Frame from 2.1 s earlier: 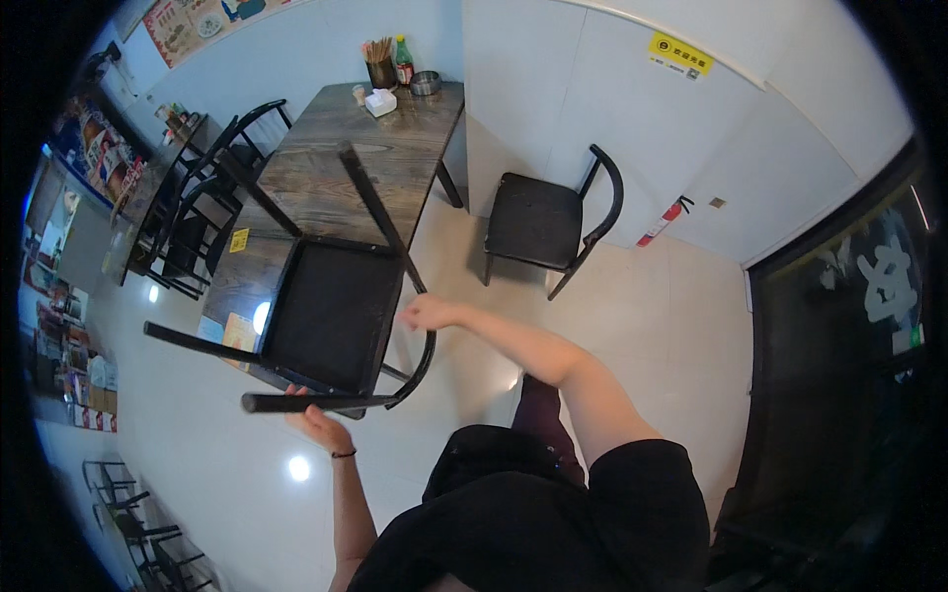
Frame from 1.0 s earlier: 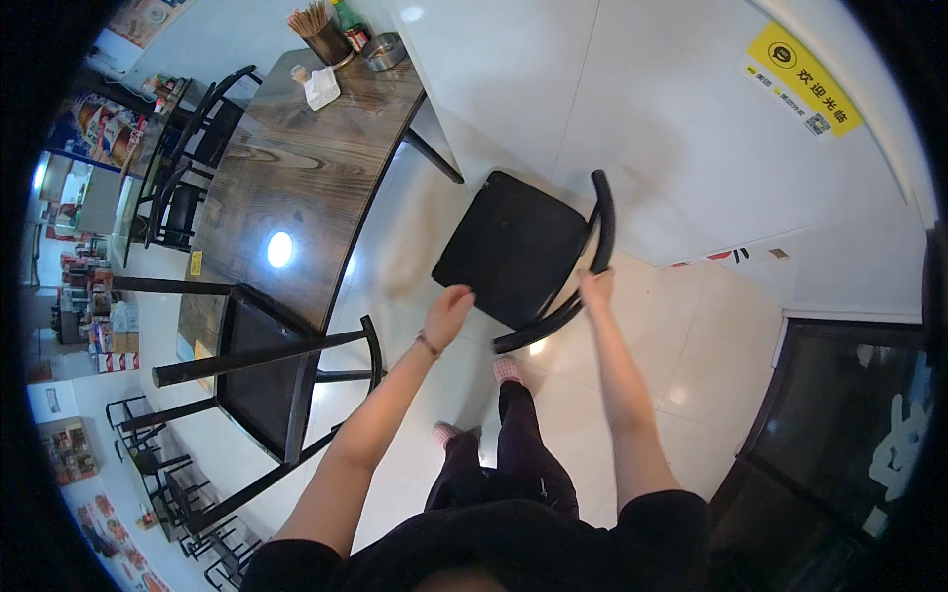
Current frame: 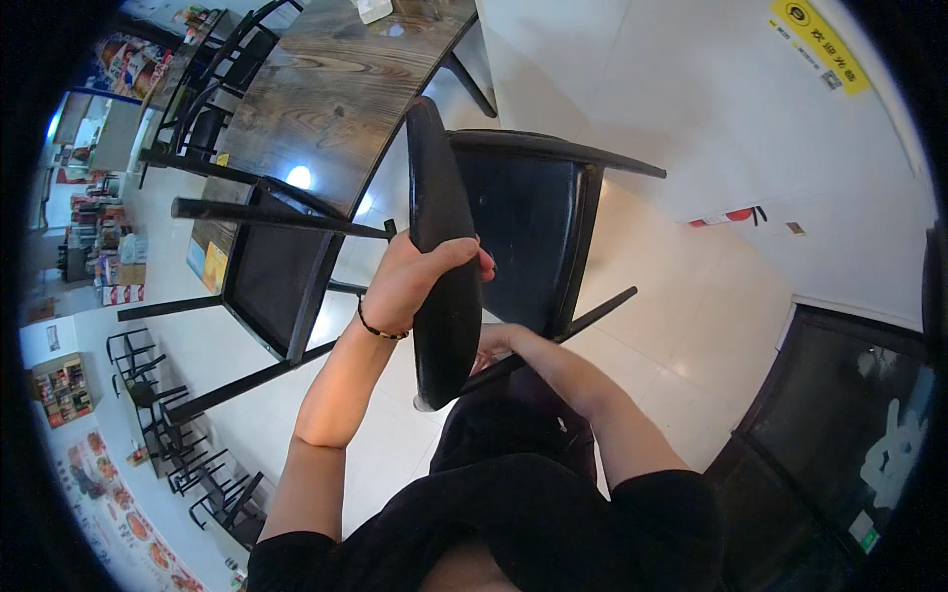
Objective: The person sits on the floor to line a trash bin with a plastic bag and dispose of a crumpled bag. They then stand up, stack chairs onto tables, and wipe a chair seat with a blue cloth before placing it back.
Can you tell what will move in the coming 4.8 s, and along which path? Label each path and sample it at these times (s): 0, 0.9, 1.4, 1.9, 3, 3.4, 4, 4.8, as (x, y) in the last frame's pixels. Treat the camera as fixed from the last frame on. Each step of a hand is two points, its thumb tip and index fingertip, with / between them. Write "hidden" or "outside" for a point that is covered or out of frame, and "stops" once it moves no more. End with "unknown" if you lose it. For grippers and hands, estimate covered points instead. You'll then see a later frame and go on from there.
black chair: (511, 237) (456, 294) (412, 196) (371, 128) (344, 95) stops
left hand: (474, 248)/(479, 247) (336, 385)/(337, 381) (391, 333)/(390, 329) (454, 277)/(462, 282) (469, 419)/(478, 417) (430, 435)/(436, 431) (299, 460)/(303, 455) (270, 508)/(276, 507)
right hand: (463, 324)/(461, 307) (554, 152)/(549, 182) (278, 172)/(302, 190) (244, 120)/(261, 119) (330, 135)/(336, 129) (408, 196)/(422, 190) (295, 396)/(297, 389) (191, 292)/(196, 281)

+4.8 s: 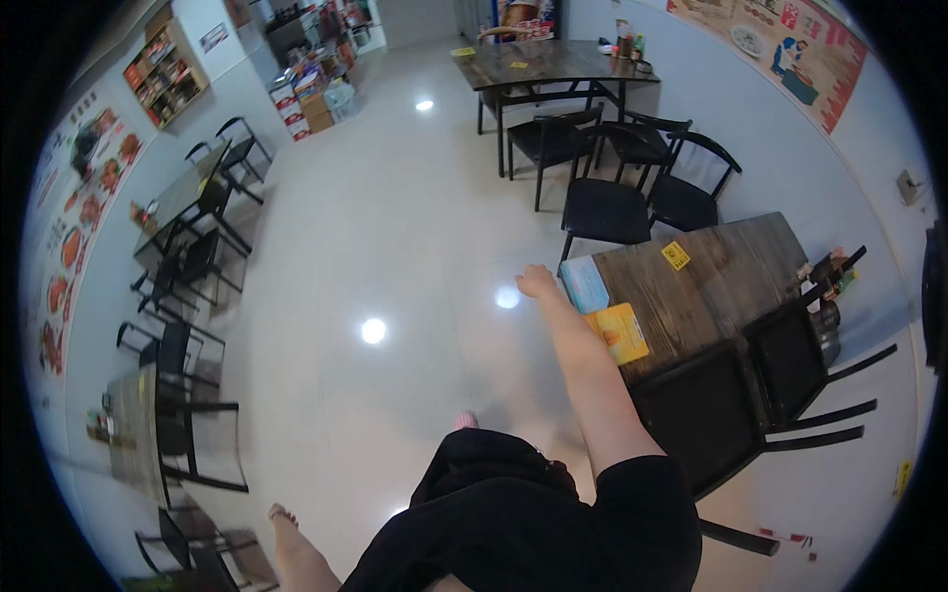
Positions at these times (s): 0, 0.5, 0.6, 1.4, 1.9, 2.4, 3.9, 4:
black chair: (607, 207) (607, 207) (607, 207) (609, 187) (608, 214) (601, 216) (515, 218) (528, 215)
left hand: (267, 502)/(277, 508) (465, 183)/(466, 185) (526, 157)/(527, 159) (587, 128)/(588, 130) (570, 156)/(579, 159) (558, 175)/(569, 177) (571, 138)/(562, 145) (576, 139)/(568, 148)
right hand: (509, 279)/(520, 273) (560, 269)/(565, 273) (585, 262)/(588, 266) (592, 243)/(592, 247) (552, 237)/(552, 242) (519, 243)/(519, 248) (499, 82)/(484, 96) (523, 76)/(506, 90)

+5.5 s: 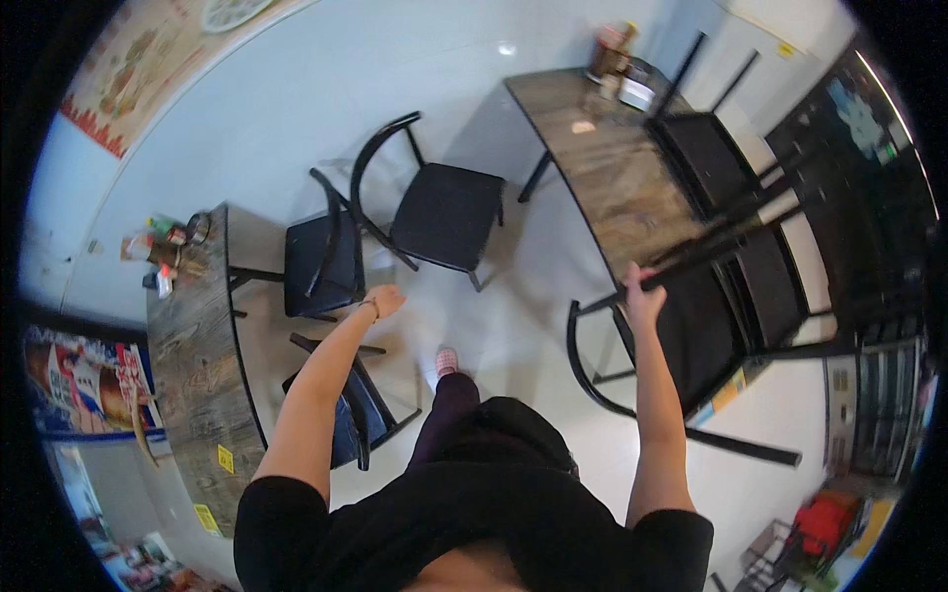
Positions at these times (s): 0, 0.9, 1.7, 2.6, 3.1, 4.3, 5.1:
black chair: (441, 213) (454, 217) (488, 254) (356, 211) (511, 145) (633, 181) hidden
black chair: (350, 414) (350, 414) (350, 414) (350, 414) (350, 414) (354, 410) (354, 449)
left hand: (409, 300)/(406, 296) (387, 250)/(388, 240) (476, 232)/(464, 230) (175, 256)/(187, 258) (260, 236)/(263, 231) (345, 378)/(318, 384) (372, 423)/(365, 432)
right hand: (639, 271)/(640, 281) (583, 343)/(592, 347) (560, 339)/(559, 347) (450, 116)/(434, 122) (435, 42)/(440, 53) (553, 114)/(556, 118) (456, 248)/(462, 251)

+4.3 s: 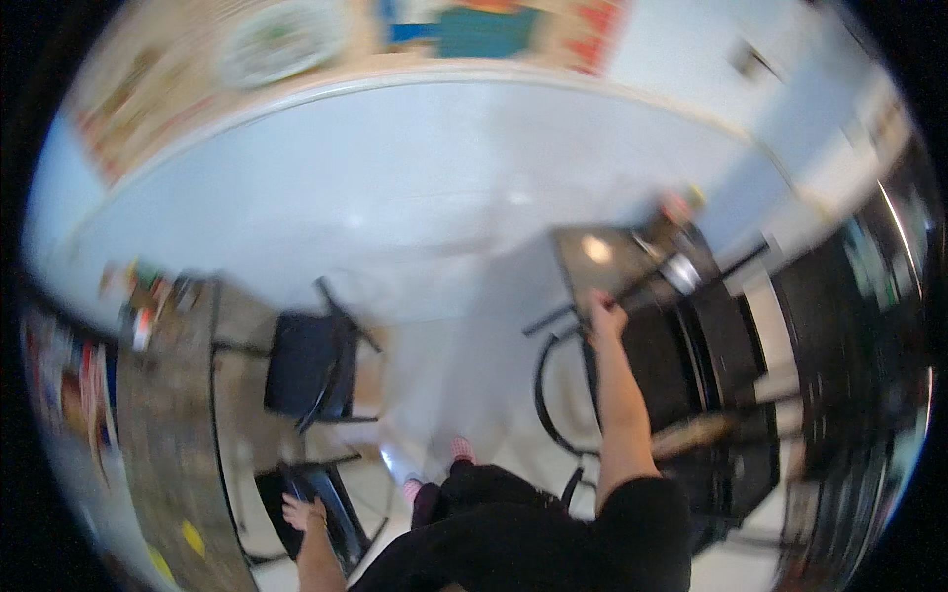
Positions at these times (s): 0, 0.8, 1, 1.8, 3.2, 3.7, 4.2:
black chair: (314, 511) (307, 560) (311, 586) outside outside outside (224, 583)
left hand: (315, 497)/(286, 495) (341, 550)/(331, 551) outside unknown
right hand: (597, 293)/(597, 297) (454, 404)/(460, 407) (378, 461)/(384, 458) outside outside outside outside

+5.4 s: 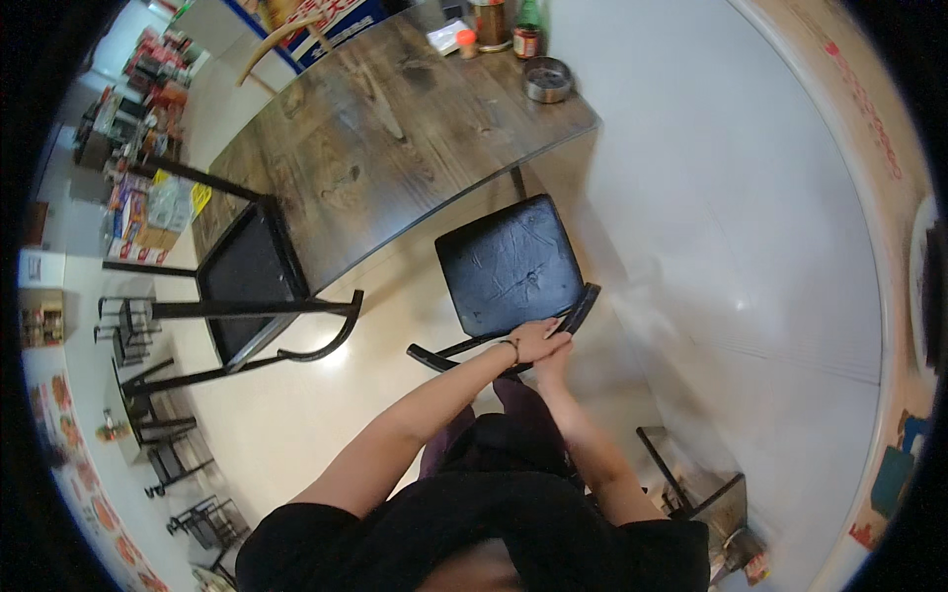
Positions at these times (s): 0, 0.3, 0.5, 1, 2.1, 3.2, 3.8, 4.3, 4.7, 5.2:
black chair: (508, 274) (487, 285) (482, 301) (455, 311) (284, 506) (181, 415) (127, 263) (140, 172) (150, 130) (167, 97)
left hand: (559, 336)/(546, 324) (545, 346)/(525, 337) (544, 353)/(526, 344) (427, 395)/(400, 409) (298, 524)/(315, 528) (169, 426)/(177, 437) (113, 285)/(114, 286) (122, 183)/(121, 186) (133, 139)/(133, 143) (153, 101)/(151, 103)
right hand: (541, 336)/(556, 331) (516, 356)/(519, 342) (514, 366)/(517, 350) (472, 343)/(489, 328) (284, 495)/(296, 493) (233, 321)/(244, 320) (179, 243)/(192, 251) (188, 156)/(192, 162) (191, 111)/(196, 112) (236, 59)/(241, 57)

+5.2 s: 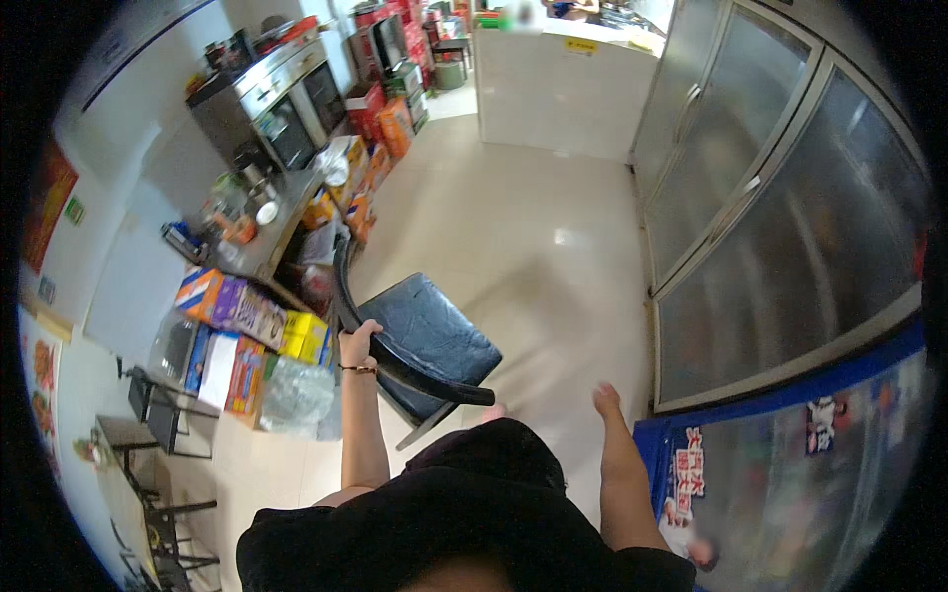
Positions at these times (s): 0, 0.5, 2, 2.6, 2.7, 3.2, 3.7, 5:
black chair: (422, 348) (485, 217) (511, 90) (527, 76) (525, 68) (522, 27) (527, 23) (516, 27)
blue cloth: hidden (563, 2) (563, 2) (541, 1) (536, 2) (525, 45) (495, 86) (499, 95)
left hand: (378, 325)/(369, 316) (440, 191)/(437, 193) (491, 81)/(485, 84) (508, 69)/(507, 71) (508, 60)/(505, 62) (515, 13)/(505, 17) (531, 10)/(517, 16) (514, 7)/(505, 11)
right hand: (592, 394)/(597, 388) (645, 388)/(645, 395) (571, 44)/(576, 47) (528, 38)/(534, 34) (529, 41)/(530, 36) (513, 70)/(508, 72) (510, 77)/(499, 65) (523, 89)/(512, 80)

